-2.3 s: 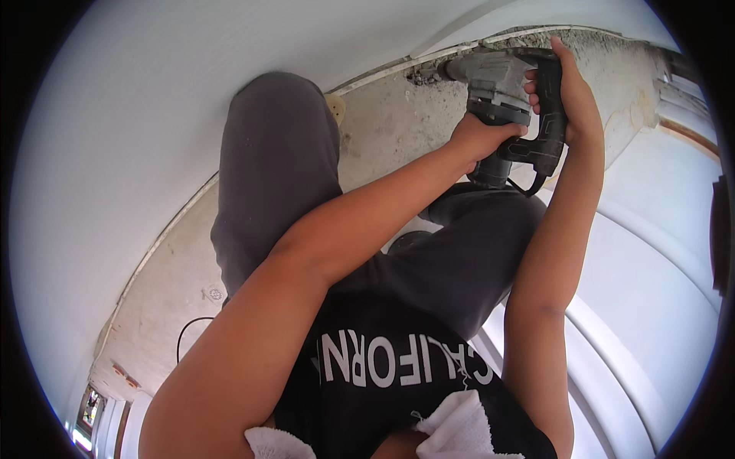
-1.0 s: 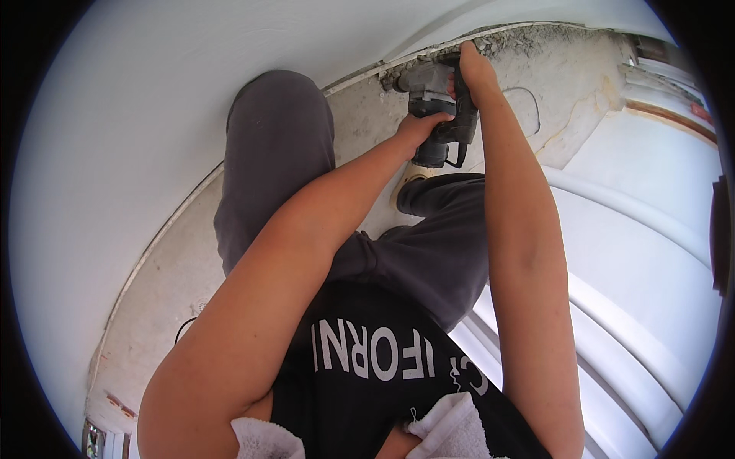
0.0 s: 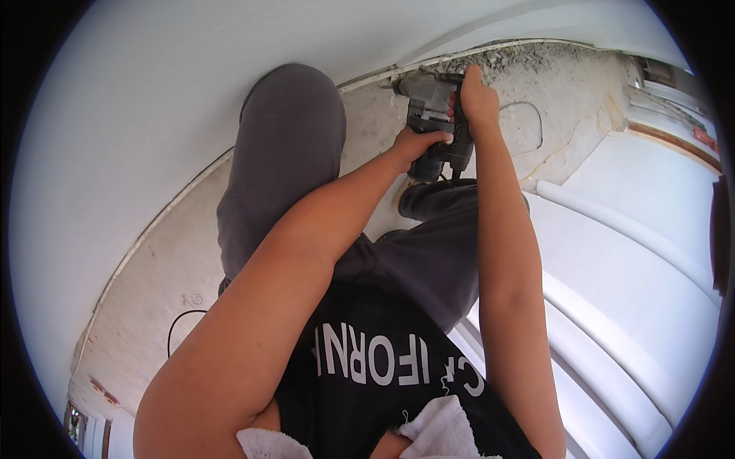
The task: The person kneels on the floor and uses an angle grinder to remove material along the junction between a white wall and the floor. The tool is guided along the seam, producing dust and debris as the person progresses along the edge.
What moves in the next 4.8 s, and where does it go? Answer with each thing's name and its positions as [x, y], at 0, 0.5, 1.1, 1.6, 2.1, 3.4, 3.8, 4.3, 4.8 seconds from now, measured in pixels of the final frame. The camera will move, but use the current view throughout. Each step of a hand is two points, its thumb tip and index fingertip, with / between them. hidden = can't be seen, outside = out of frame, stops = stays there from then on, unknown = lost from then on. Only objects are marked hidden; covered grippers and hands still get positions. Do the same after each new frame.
gray and black rotary hammer: [434, 118] [428, 104] [409, 121] [395, 134] [387, 131] [419, 121] [437, 134] [429, 129] [434, 121]
left hand: [449, 135]/[443, 123] [442, 108]/[438, 110] [418, 114]/[426, 116] [378, 138]/[374, 130] [369, 138]/[363, 128] [432, 138]/[428, 134] [450, 157]/[444, 146] [444, 145]/[441, 142] [451, 137]/[446, 135]
right hand: [469, 67]/[452, 98] [430, 33]/[434, 71] [367, 57]/[381, 71] [352, 80]/[357, 97] [342, 80]/[346, 95] [439, 68]/[436, 96] [481, 88]/[461, 117] [449, 66]/[442, 105] [454, 55]/[447, 90]

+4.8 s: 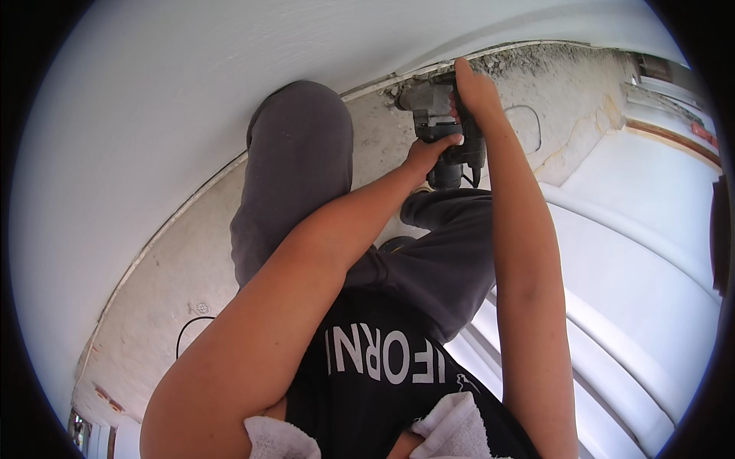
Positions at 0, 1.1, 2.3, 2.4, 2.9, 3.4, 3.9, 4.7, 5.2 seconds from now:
gray and black rotary hammer: [441, 124] [437, 125] [422, 146] [420, 147] [416, 148] [449, 128] [444, 104] [431, 120] [408, 150]
left hand: [457, 138]/[451, 136] [452, 138]/[445, 137] [435, 171]/[428, 160] [434, 173]/[427, 163] [428, 172]/[418, 162] [460, 149]/[453, 140] [454, 111]/[448, 123] [439, 132]/[437, 138] [413, 180]/[401, 163]
right hand: [459, 62]/[452, 94] [454, 64]/[446, 101] [446, 110]/[440, 141] [444, 111]/[440, 142] [437, 118]/[435, 145] [486, 81]/[467, 107] [461, 34]/[454, 61] [455, 65]/[441, 93] [434, 133]/[421, 156]

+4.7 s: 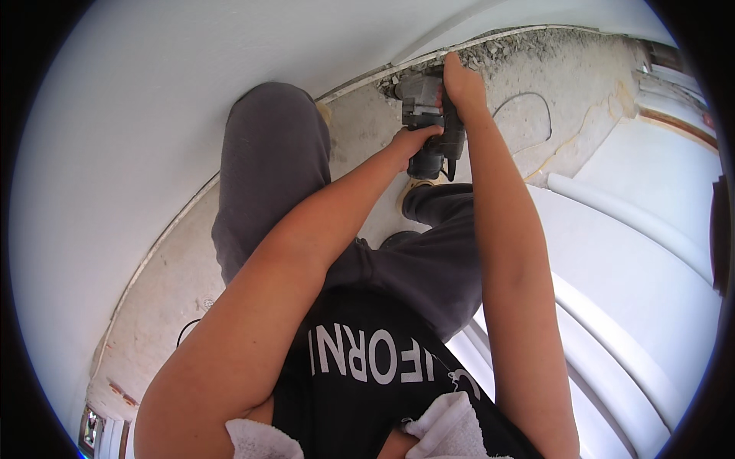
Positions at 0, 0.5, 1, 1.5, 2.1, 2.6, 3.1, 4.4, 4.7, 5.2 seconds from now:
gray and black rotary hammer: [428, 116] [406, 147] [406, 143] [450, 137] [448, 129] [420, 132] [445, 134] [452, 118] [446, 112] [435, 97]
left hand: [438, 128]/[437, 132] [413, 177]/[401, 158] [415, 168]/[407, 153] [462, 163]/[451, 148] [447, 144]/[415, 140] [418, 146]/[400, 141] [450, 161]/[443, 143] [446, 129]/[426, 126] [445, 123]/[428, 124] [440, 104]/[438, 111]
right hand: [451, 57]/[437, 87] [430, 130]/[418, 154] [429, 121]/[416, 144] [495, 94]/[471, 119] [510, 104]/[481, 113] [477, 104]/[446, 116] [497, 91]/[467, 114] [508, 87]/[481, 94] [502, 73]/[477, 85] [480, 37]/[466, 52]

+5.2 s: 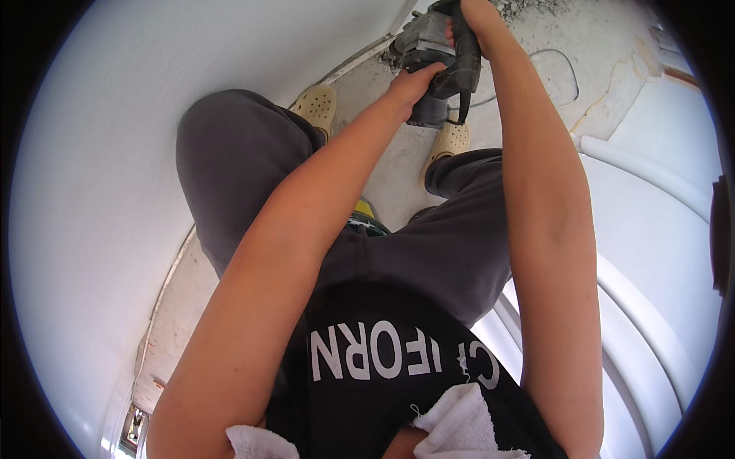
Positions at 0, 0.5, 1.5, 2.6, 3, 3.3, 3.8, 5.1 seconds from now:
gray and black rotary hammer: [435, 57] [429, 56] [430, 83] [415, 94] [416, 91] [415, 87] [415, 77] [422, 75]
left hand: [441, 64]/[442, 73] [438, 62]/[439, 69] [444, 98]/[441, 86] [445, 109]/[442, 94] [446, 108]/[441, 95] [440, 101]/[433, 92] [434, 87]/[437, 91] [438, 86]/[437, 93]
right hand: outside/[460, 7] outside/[455, 3] [460, 23]/[444, 57] [443, 17]/[437, 68] [417, 8]/[427, 60] [415, 11]/[421, 59] outside/[423, 22] [417, 3]/[424, 34]

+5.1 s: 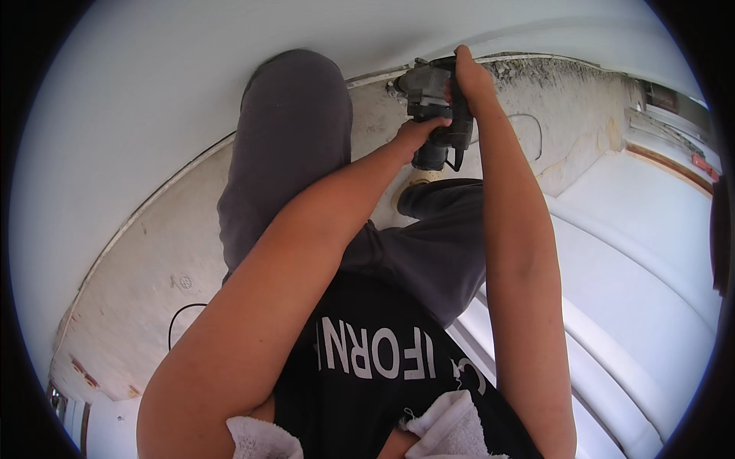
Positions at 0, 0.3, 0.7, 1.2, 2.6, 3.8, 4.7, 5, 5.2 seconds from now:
gray and black rotary hammer: [435, 108] [431, 110] [430, 121] [446, 120] [428, 120] [450, 124] [431, 112] stops
left hand: [446, 120]/[438, 126] [439, 122]/[435, 128] [436, 135]/[431, 138] [454, 139]/[445, 141] [432, 130]/[429, 137] [454, 141]/[446, 144] [444, 125]/[439, 130] [439, 123]/[435, 126] [440, 120]/[435, 122]
right hand: [458, 51]/[450, 76] [451, 54]/[445, 80] [469, 75]/[447, 98] [497, 69]/[469, 93] [462, 63]/[446, 90] [507, 72]/[475, 100] [439, 48]/[443, 84] [443, 50]/[437, 89] [445, 49]/[437, 87]

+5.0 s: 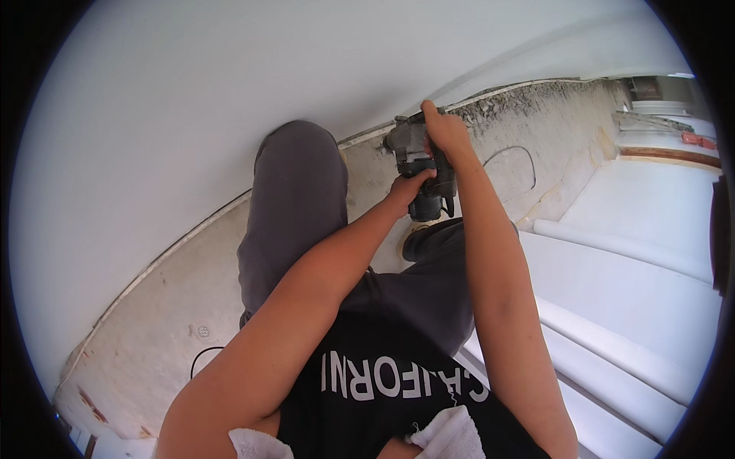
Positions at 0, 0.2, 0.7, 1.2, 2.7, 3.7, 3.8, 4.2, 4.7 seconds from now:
gray and black rotary hammer: [420, 161] [419, 160] [419, 161] [415, 172] [437, 191] [431, 168] [439, 166] [436, 158] [425, 153]
left hand: [431, 171]/[429, 174] [431, 169]/[428, 171] [428, 168]/[424, 172] [426, 181]/[420, 180] [445, 206]/[441, 197] [442, 181]/[441, 182] [451, 176]/[448, 179] [445, 166]/[442, 173] [429, 159]/[433, 166]
right hand: [426, 104]/[425, 141] [427, 103]/[425, 139] [424, 104]/[427, 134] [418, 125]/[424, 153] [464, 139]/[454, 167] [435, 109]/[437, 144] [443, 102]/[446, 134] [446, 96]/[442, 122] [424, 94]/[424, 119]

